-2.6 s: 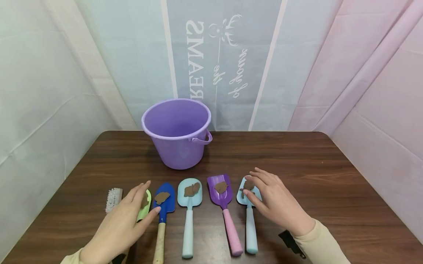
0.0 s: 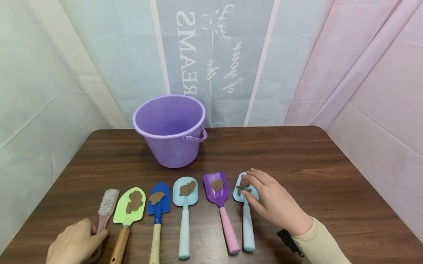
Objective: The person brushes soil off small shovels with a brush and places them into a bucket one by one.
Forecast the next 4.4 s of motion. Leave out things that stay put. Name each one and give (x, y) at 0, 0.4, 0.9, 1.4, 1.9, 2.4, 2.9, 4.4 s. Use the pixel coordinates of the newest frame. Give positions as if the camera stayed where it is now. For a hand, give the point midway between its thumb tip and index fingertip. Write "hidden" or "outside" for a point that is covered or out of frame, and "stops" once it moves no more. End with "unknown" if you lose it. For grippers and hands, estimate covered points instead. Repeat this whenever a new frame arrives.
pink scrub brush with white bristles: (104, 213) (104, 212) (100, 210) (98, 208) (109, 202) (117, 200) (119, 202) (129, 202)
left hand: (101, 239) (99, 235) (91, 233) (89, 224) (103, 217) (113, 215) (118, 216) (121, 216)
right hand: (246, 189) (246, 190) (246, 190) (247, 191) (249, 192) (254, 205) (256, 218) (255, 223)

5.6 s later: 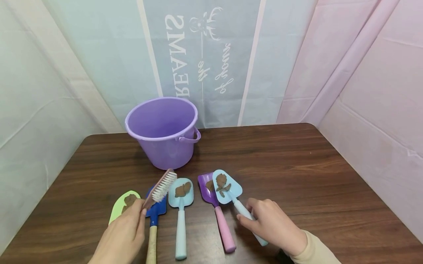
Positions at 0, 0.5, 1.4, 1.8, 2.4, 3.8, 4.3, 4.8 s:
pink scrub brush with white bristles: (153, 197) (180, 194) (202, 197) (204, 198) (203, 197) (200, 174) (201, 173) (216, 194)
left hand: (147, 213) (171, 210) (187, 209) (194, 211) (194, 208) (189, 186) (193, 185) (207, 202)
right hand: (247, 219) (245, 220) (241, 221) (242, 222) (245, 225) (253, 221) stops

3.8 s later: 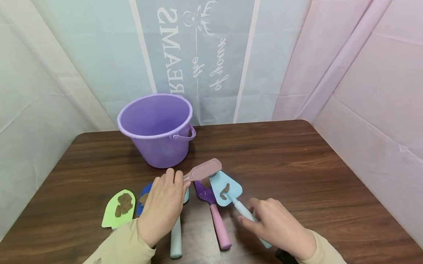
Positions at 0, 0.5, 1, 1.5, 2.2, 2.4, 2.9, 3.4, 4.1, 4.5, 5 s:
pink scrub brush with white bristles: (196, 174) (197, 173) (213, 194) (202, 182) (213, 197) (209, 192) (200, 180) (196, 177) (211, 192) (210, 189) (196, 176)
light blue shovel with tapered blade: (235, 201) (237, 200) (238, 200) (237, 201) (238, 203) (237, 200) (237, 203) (241, 203) (243, 201) stops
left hand: (185, 186) (189, 185) (203, 203) (194, 192) (205, 206) (200, 202) (191, 190) (188, 189) (203, 201) (200, 198) (188, 187)
right hand: (249, 221) (252, 222) (253, 221) (253, 223) (253, 222) (253, 223) (253, 224) (257, 225) (258, 223) stops

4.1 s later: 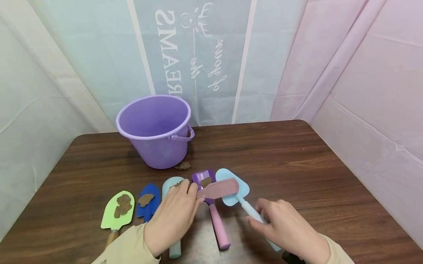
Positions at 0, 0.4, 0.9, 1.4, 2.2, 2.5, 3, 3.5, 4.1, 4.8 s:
pink scrub brush with white bristles: (210, 191) (209, 189) (194, 176) (193, 177) (196, 178) (200, 181) (202, 181) (209, 194) (213, 203) (205, 181)
left hand: (201, 200) (199, 198) (187, 187) (186, 189) (188, 193) (192, 195) (198, 194) (209, 203) (208, 210) (203, 194)

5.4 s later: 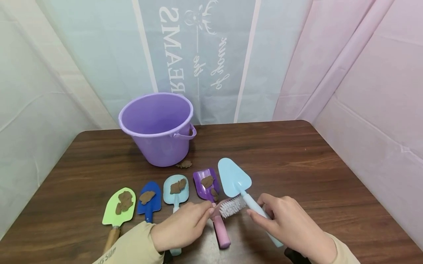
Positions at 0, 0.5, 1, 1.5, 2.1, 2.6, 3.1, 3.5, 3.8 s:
pink scrub brush with white bristles: (221, 208) (219, 207) (205, 177) (211, 192) (211, 206) (193, 197) (181, 197) (167, 199) (159, 200)
light blue shovel with tapered blade: (243, 192) (244, 193) (242, 196) (242, 194) (246, 189) (244, 187) (239, 178) (228, 153) (214, 141)
left hand: (215, 218) (213, 216) (200, 190) (208, 203) (206, 215) (186, 212) (173, 213) (159, 215) (149, 219)
right hand: (257, 216) (258, 217) (259, 220) (260, 219) (261, 213) (260, 211) (254, 201) (242, 172) (228, 156)

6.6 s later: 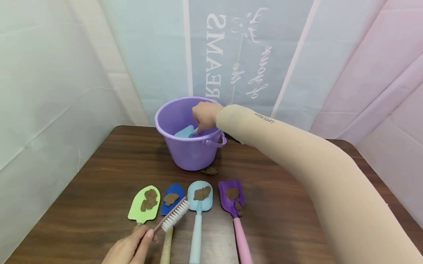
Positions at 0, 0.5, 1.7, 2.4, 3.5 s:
pink scrub brush with white bristles: (165, 221) (163, 221) (173, 225) (177, 227) (179, 222)
left hand: (154, 237) (154, 236) (164, 240) (169, 241) (171, 234)
right hand: (200, 131) (203, 135) (194, 125) (212, 134) (248, 219)

